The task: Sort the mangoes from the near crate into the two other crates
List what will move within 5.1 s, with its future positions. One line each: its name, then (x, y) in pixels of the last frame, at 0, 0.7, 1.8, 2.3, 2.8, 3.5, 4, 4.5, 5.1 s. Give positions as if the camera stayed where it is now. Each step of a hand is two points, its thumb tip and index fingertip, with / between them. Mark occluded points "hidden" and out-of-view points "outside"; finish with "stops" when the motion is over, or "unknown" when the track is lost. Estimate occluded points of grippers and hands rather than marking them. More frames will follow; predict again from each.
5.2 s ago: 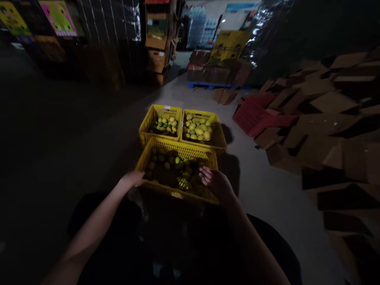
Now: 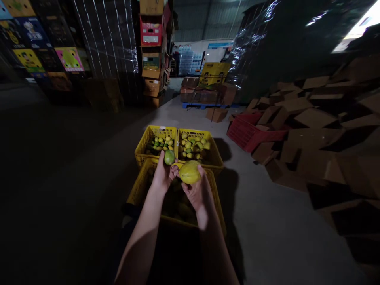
large bumpy yellow mango: (190, 173) (195, 171) (196, 168) (198, 165) (197, 164) (191, 173) (194, 182) (190, 178) (185, 174)
small dark green mango: (169, 158) hidden (176, 158) (178, 158) (180, 159) (172, 165) (174, 173) (170, 171) (168, 164)
right hand: (197, 164)/(188, 166) (193, 165)/(194, 165) (186, 171)/(204, 161) (188, 171)/(207, 164) (202, 169)/(202, 160) (200, 165)/(191, 165) (207, 171)/(198, 170) unknown

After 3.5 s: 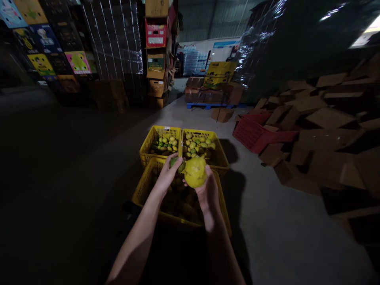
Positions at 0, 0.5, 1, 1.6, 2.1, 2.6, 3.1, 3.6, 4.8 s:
large bumpy yellow mango: (195, 172) (198, 181) (194, 177) (190, 173) (191, 174) (194, 174) (194, 173) hidden hidden
small dark green mango: (176, 164) (178, 172) (175, 170) (172, 163) (174, 160) (177, 161) stops
left hand: (182, 156)/(181, 154) (171, 156)/(187, 159) (168, 160)/(176, 160) (166, 160)/(175, 158) (181, 166)/(176, 155) (186, 172)/(178, 150) (186, 171)/(178, 149) (186, 167)/(181, 154) (178, 157)/(180, 151)
right hand: (204, 164)/(195, 164) (212, 170)/(202, 169) unknown

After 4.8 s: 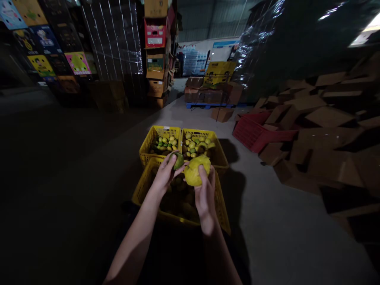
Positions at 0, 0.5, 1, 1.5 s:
large bumpy yellow mango: hidden (195, 173) (197, 184) (192, 187)
small dark green mango: (177, 161) (174, 163) (167, 171) (165, 171)
left hand: (177, 156)/(179, 150) (169, 158)/(181, 159) (168, 157)/(170, 165) (165, 157)/(170, 163)

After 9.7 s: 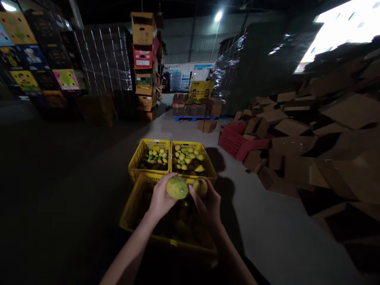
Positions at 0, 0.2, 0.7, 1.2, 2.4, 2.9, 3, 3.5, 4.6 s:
small oval yellow mango: (200, 187) (193, 193) (185, 183) hidden (163, 181) (167, 176) (169, 178) (169, 180) (164, 185)
large yellow-green mango: (177, 188) (170, 186) (163, 181) (159, 187) (186, 186) (199, 176) (198, 177) (189, 182) (188, 186)
left hand: (180, 193)/(178, 175) (179, 191)/(171, 173) (172, 188)/(165, 174) (154, 178)/(164, 173) (157, 174)/(162, 184) (178, 180)/(169, 173) (179, 183)/(170, 174) (174, 184)/(167, 173) (159, 171)/(168, 171)
right hand: (190, 188)/(193, 184) (185, 192)/(189, 185) (180, 180)/(181, 177) (153, 195)/(159, 173) (192, 180)/(184, 179) (190, 179)/(203, 172) (189, 181)/(205, 171) (181, 189)/(196, 180) (194, 173)/(182, 176)

